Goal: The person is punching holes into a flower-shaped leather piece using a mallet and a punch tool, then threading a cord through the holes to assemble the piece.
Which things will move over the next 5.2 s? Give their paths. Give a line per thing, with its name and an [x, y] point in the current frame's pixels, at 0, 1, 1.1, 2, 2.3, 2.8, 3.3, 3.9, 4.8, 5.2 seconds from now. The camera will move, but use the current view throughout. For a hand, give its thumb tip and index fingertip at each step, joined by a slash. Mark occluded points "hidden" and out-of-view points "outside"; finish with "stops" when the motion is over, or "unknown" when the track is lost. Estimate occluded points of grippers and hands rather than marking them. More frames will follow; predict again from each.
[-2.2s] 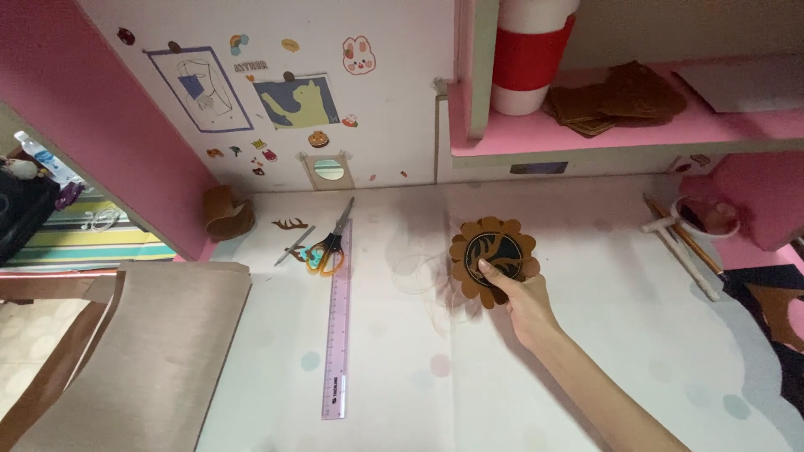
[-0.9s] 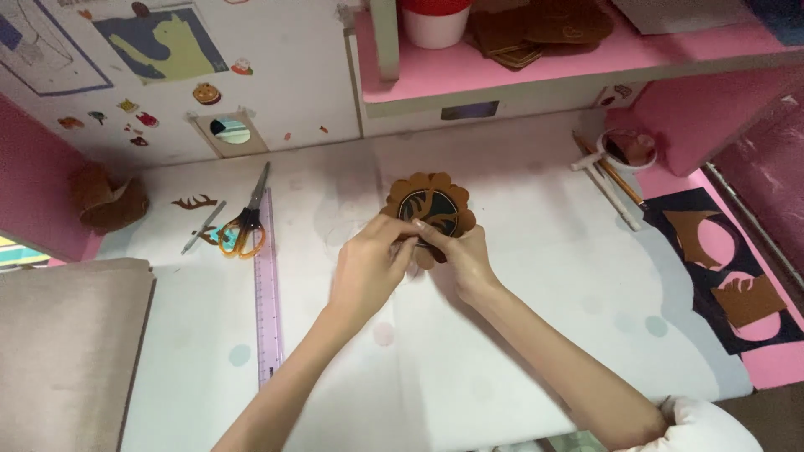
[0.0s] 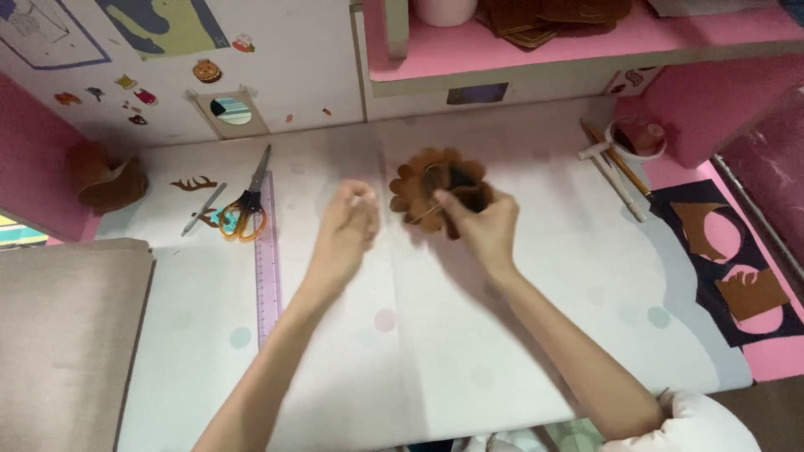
brown leather flower with black antler centre: [452, 186] [443, 200] [445, 200] [456, 191] [450, 195] [463, 183] [463, 190] [451, 192] [451, 188] [444, 195]
needle with tan thread: [387, 207] [416, 226] [416, 226] [393, 193] [420, 221] [364, 172] [425, 236] [391, 221] [411, 220] [400, 218]
left hand: [365, 203]/[374, 198] [414, 226]/[424, 229] [406, 225]/[424, 228] [381, 203]/[391, 194] [414, 223]/[423, 217] [321, 169]/[331, 165] [412, 224]/[433, 220] [370, 216]/[376, 211] [400, 230]/[409, 225] [392, 221]/[401, 218]
right hand: [442, 195]/[454, 203] [427, 200]/[433, 206] [427, 201]/[436, 209] [435, 189]/[446, 193] [437, 198]/[444, 207] [456, 187]/[460, 194] [447, 203]/[444, 205] [436, 205]/[433, 196] [439, 202]/[436, 191] [422, 198]/[429, 197]

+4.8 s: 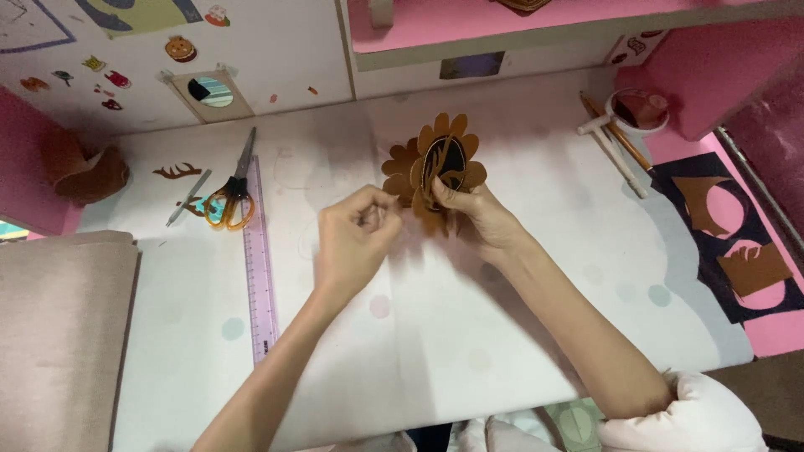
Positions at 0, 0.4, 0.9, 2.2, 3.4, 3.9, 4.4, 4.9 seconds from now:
brown leather flower with black antler centre: [443, 168] [435, 176] [442, 173] [460, 163] [454, 165] [430, 174] stops
needle with tan thread: [402, 203] [390, 202] [397, 195] [374, 184] [405, 226] [411, 215] stops
left hand: [390, 215]/[399, 210] [381, 206]/[391, 202] [394, 200]/[386, 194] [351, 196]/[357, 175] [403, 218]/[412, 222] [397, 207]/[408, 197] [393, 217]/[395, 217] [393, 217]/[398, 218]
right hand: [431, 184]/[427, 172] [412, 180]/[419, 179] [421, 175]/[435, 191] [439, 164]/[454, 159] [445, 170]/[456, 188] [416, 189]/[433, 191] [416, 197]/[432, 196] [411, 202]/[426, 195]

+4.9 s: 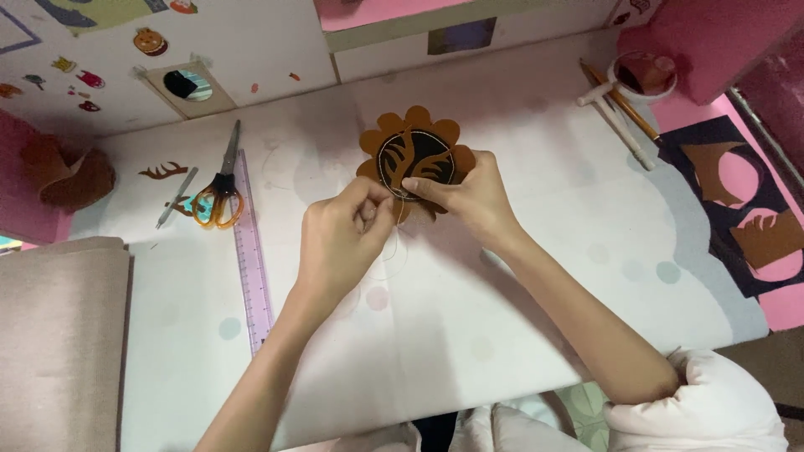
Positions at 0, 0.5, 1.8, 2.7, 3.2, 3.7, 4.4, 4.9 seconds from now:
right hand: [400, 189]/[415, 181] [403, 191]/[414, 182] [405, 188]/[419, 182] [404, 181]/[416, 178] [394, 185]/[402, 180] [400, 189]/[414, 193] [412, 201]/[421, 190] [410, 195]/[423, 188]

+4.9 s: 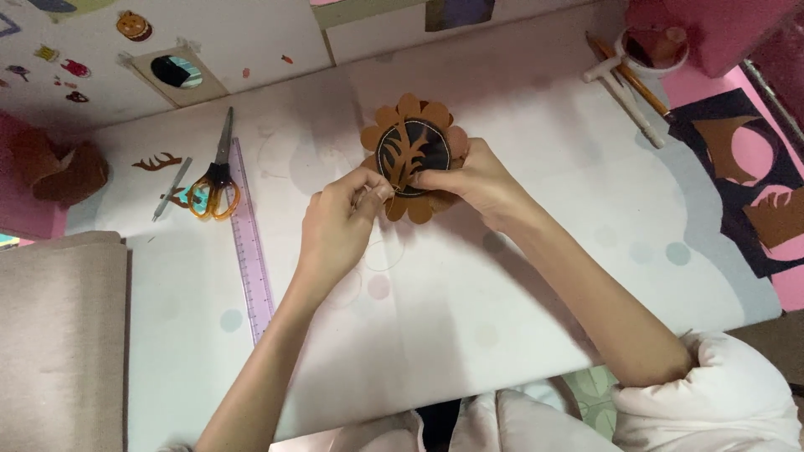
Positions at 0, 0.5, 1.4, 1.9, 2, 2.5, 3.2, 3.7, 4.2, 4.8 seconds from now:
brown leather flower with black antler centre: [413, 157] [408, 164] [405, 161] [401, 146] [410, 147] [404, 161] [407, 152] [404, 166] [455, 124] [429, 147]
needle with tan thread: [392, 197] [393, 200] [394, 188] [383, 178] [386, 180] [391, 186] [392, 221] [359, 221] [340, 180] [388, 195]
left hand: [379, 191]/[394, 196] [383, 198]/[388, 206] [392, 195]/[389, 203] [380, 185]/[382, 202] [385, 188]/[382, 208] [386, 194]/[384, 215] [377, 182]/[388, 188] [329, 167]/[343, 170] [216, 155]/[221, 168] [368, 185]/[376, 179]
right hand: [409, 180]/[422, 173] [401, 176]/[419, 178] [402, 173]/[417, 187] [391, 150]/[392, 163] [390, 172]/[403, 157] [393, 181]/[405, 181] [385, 178]/[397, 155] [376, 186]/[389, 173] [439, 145]/[431, 139] [402, 166]/[404, 165]

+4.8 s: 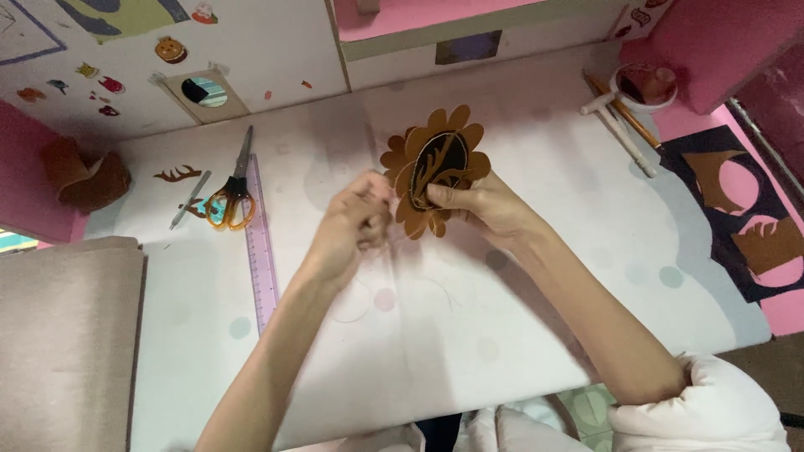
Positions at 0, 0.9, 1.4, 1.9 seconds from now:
brown leather flower with black antler centre: [440, 171] [438, 168] [457, 154] [443, 162]
needle with tan thread: [400, 213] [428, 231] [344, 178] [412, 198]
left hand: [381, 204]/[390, 198] [406, 207]/[421, 188] [253, 171]/[257, 175] [386, 203]/[408, 179]
right hand: [415, 187]/[416, 186] [413, 180]/[420, 179] [425, 168]/[436, 173] [416, 173]/[425, 176]

